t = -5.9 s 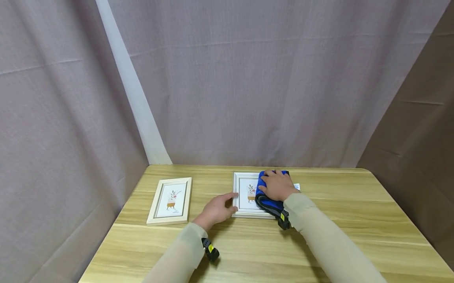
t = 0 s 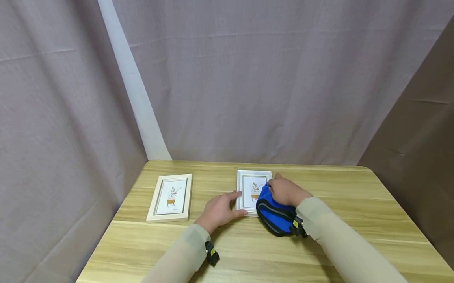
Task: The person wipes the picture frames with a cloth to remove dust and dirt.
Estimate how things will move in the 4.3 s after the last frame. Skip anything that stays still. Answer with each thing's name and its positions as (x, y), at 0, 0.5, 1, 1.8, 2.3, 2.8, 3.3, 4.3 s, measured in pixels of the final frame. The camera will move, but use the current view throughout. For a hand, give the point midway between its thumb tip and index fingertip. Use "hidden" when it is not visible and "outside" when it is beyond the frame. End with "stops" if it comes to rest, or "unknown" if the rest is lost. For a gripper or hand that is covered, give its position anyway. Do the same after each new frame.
blue cloth with black trim: (277, 210) (280, 217) (282, 222) (282, 227) (281, 226) (279, 221) (276, 214) (272, 201)
right hand: (275, 189) (276, 196) (274, 202) (275, 207) (274, 206) (273, 201) (272, 193) (271, 183)

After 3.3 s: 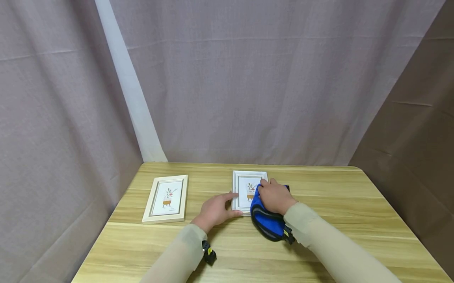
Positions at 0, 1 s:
blue cloth with black trim: (271, 213) (267, 201)
right hand: (267, 193) (266, 183)

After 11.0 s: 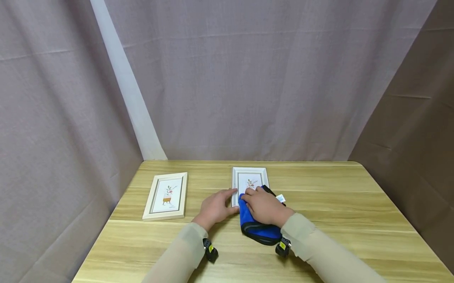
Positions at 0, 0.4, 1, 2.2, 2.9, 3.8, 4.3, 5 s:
blue cloth with black trim: (262, 215) (264, 218) (267, 221) (273, 225) (271, 233) (259, 242) stops
right hand: (250, 200) (251, 203) (257, 203) (262, 210) (256, 225) (248, 221) (274, 188) (273, 189)

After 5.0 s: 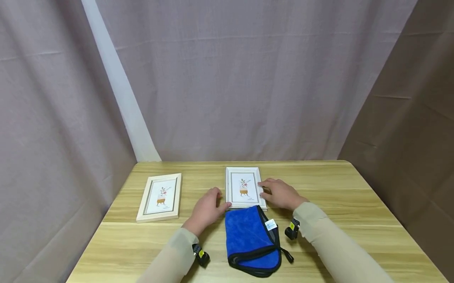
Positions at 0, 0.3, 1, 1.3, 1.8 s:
blue cloth with black trim: (253, 240) (253, 240) (246, 229) (231, 221) (221, 220)
left hand: (235, 200) (236, 214) (238, 207) (223, 201) (217, 197)

